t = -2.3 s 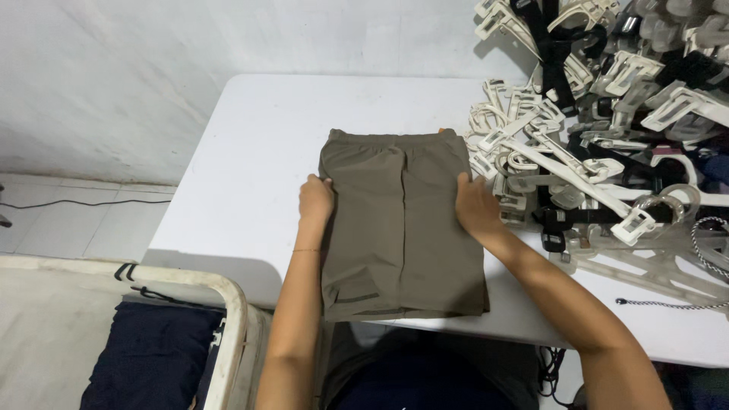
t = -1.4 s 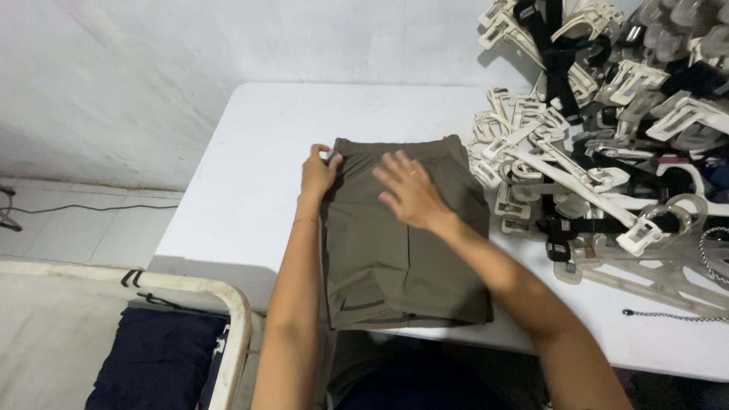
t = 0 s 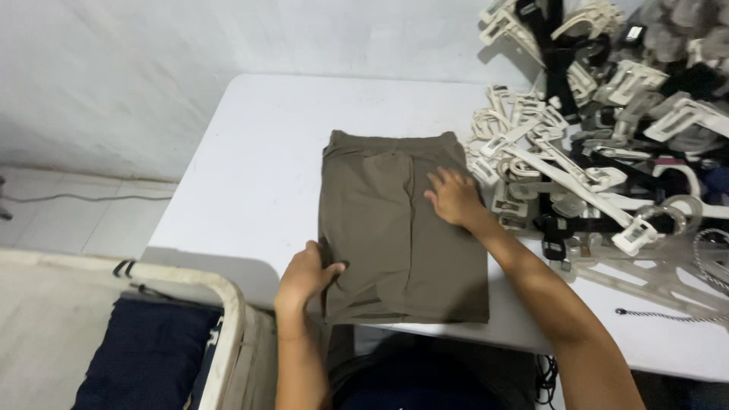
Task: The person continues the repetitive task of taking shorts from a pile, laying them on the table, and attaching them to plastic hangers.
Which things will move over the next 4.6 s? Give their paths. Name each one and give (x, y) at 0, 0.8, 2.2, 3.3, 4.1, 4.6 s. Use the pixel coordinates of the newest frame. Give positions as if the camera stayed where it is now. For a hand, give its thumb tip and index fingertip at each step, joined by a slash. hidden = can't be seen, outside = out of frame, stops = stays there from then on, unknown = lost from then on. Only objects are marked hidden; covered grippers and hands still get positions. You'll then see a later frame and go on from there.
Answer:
olive shorts: (403, 228) (402, 233) (404, 238) (409, 236) (412, 257) (410, 261)
left hand: (344, 274)/(319, 256) (331, 302)/(331, 287) (391, 190)/(383, 170) (359, 140)/(356, 137) (356, 205)/(365, 187) (363, 192)/(347, 199)
right hand: (425, 199)/(430, 184) (347, 197)/(355, 173) (399, 300)/(395, 276) (444, 145)/(461, 144) (484, 217)/(465, 194) (469, 219)/(474, 215)

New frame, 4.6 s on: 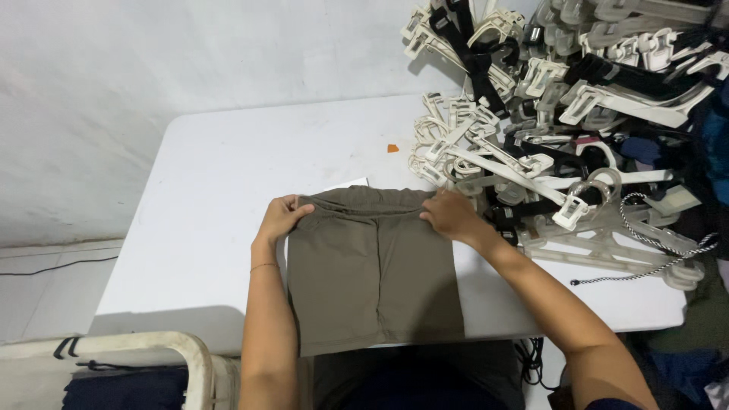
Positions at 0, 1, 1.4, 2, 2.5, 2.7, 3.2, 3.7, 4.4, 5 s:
white clip hanger with yellow tag: (509, 175) (519, 175) (497, 187) (472, 201) (484, 188) (477, 179) (395, 185) (380, 194) (375, 201) (378, 204)
left hand: (319, 212)/(304, 221) (316, 211)/(308, 194) (314, 210)/(307, 195) (313, 209)/(307, 197) (313, 209)/(307, 197) (314, 209)/(307, 196) (313, 218)/(310, 201) (306, 212)/(306, 205) (303, 205)/(302, 200) (345, 202)/(350, 191)
right hand: (424, 219)/(428, 215) (452, 160)/(456, 154) (431, 176)/(429, 162) (434, 151)/(437, 174) (454, 122)/(445, 140) (406, 162)/(406, 157) (321, 188)/(325, 185) (311, 190)/(320, 191) (308, 199)/(315, 199) (444, 201)/(433, 193)

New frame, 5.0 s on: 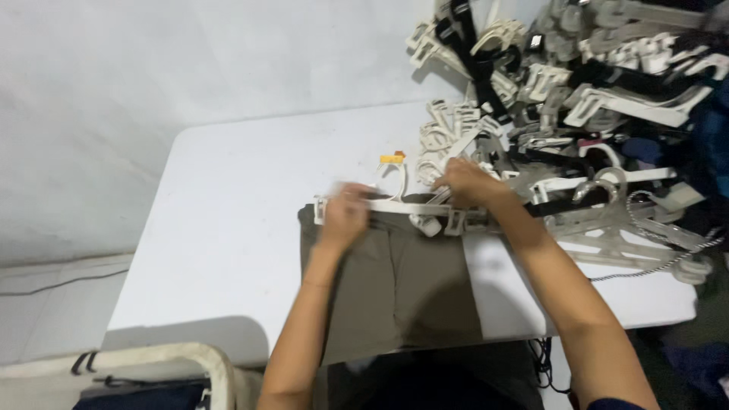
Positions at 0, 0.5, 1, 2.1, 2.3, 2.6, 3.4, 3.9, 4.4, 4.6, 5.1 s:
white clip hanger with yellow tag: (390, 206) (388, 203) (385, 196) (389, 201) (382, 190) (382, 186) (380, 192) (380, 191) (381, 188) stops
white hanger with rounded clips: (453, 191) (479, 153) (520, 167) stops
left hand: (356, 205)/(361, 194) (410, 213)/(423, 204) (410, 206)/(413, 206) (457, 211)/(457, 207) (444, 191)/(448, 184) (443, 182)/(444, 184) (440, 202)/(449, 175) (445, 192)/(451, 184) (445, 186)/(447, 180) (446, 185)/(446, 180) (445, 179)/(446, 177)
right hand: (452, 202)/(440, 195) (464, 153)/(466, 153) (468, 219)/(468, 204) (447, 226)/(446, 229) (444, 215)/(447, 222) (447, 219)/(447, 221) (451, 215)/(451, 198) (445, 184)/(447, 190) (445, 182)/(448, 185) (452, 183)/(457, 176) (439, 224)/(443, 227)

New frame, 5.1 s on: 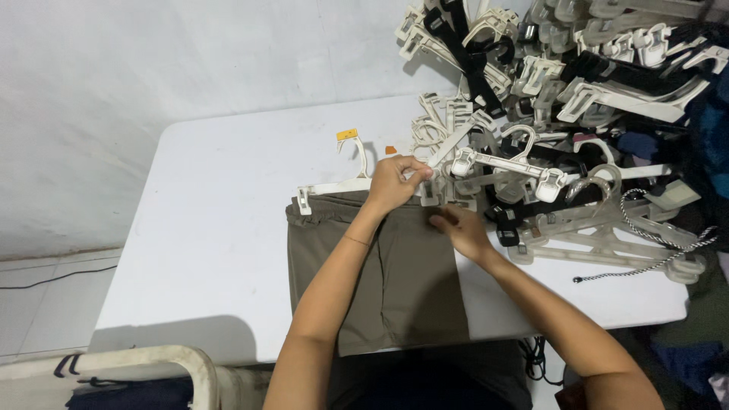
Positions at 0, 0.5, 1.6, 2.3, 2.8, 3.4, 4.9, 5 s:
olive shorts: (376, 271) (377, 272) (376, 271) (374, 274) (371, 275) (371, 259) (232, 218) (217, 217)
white clip hanger with yellow tag: (367, 184) (368, 186) (359, 186) (362, 183) (354, 190) (356, 157) (197, 132) (196, 126)
left hand: (433, 177)/(435, 176) (436, 180)/(436, 179) (425, 179)/(421, 172) (422, 203)/(408, 195) (411, 190)/(402, 192) (398, 237)/(395, 230) (344, 261)/(340, 249) (319, 252)/(320, 254)
right hand: (429, 223)/(433, 226) (445, 214)/(448, 218) (426, 182)/(430, 175) (436, 181)/(436, 171) (425, 181)/(425, 181) (413, 161)/(420, 154) (257, 126)/(259, 128) (257, 126)/(260, 129)

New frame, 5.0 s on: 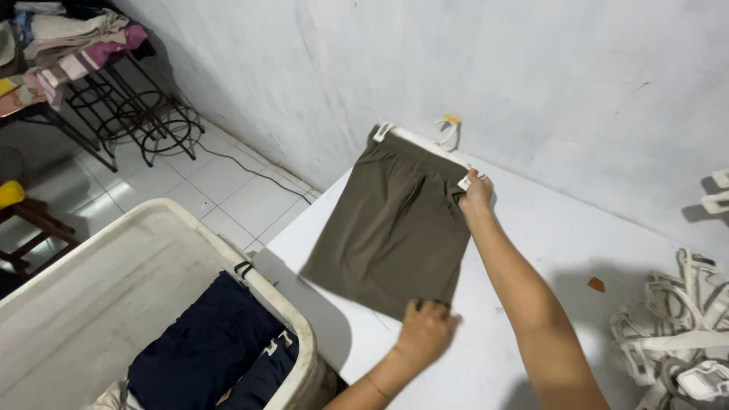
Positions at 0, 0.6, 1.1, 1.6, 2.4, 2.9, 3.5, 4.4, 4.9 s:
olive shorts: (393, 228) (371, 225) (388, 213) (395, 215) hidden hidden hidden hidden hidden
white clip hanger with yellow tag: (426, 145) (420, 156) (431, 140) (442, 144) hidden hidden hidden hidden hidden
left hand: (456, 327)/(454, 328) (368, 308)/(381, 307) (387, 314)/(404, 302) (431, 323)/(427, 289) outside outside unknown
right hand: (475, 171)/(475, 175) (459, 182)/(465, 183) (470, 163)/(477, 160) (476, 173)/(498, 159) outside outside unknown

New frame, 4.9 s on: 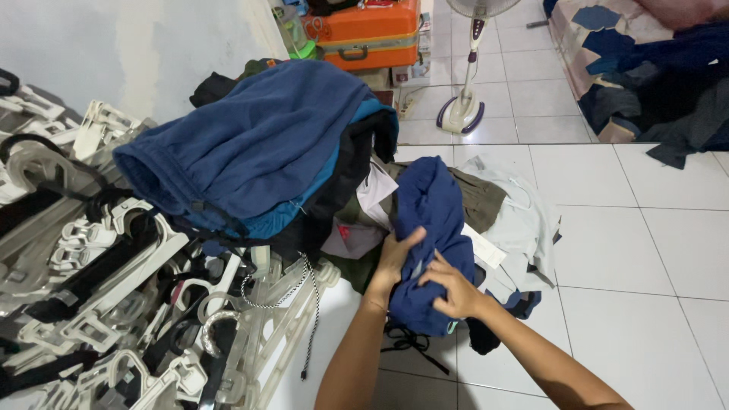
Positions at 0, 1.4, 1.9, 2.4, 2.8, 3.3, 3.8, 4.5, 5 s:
blue shorts with white label: (431, 245) outside outside outside outside outside outside outside outside
left hand: (421, 232)/(414, 228) outside outside outside outside outside outside outside outside
right hand: (436, 304)/(425, 290) (310, 380)/(304, 363) outside outside outside outside outside outside outside

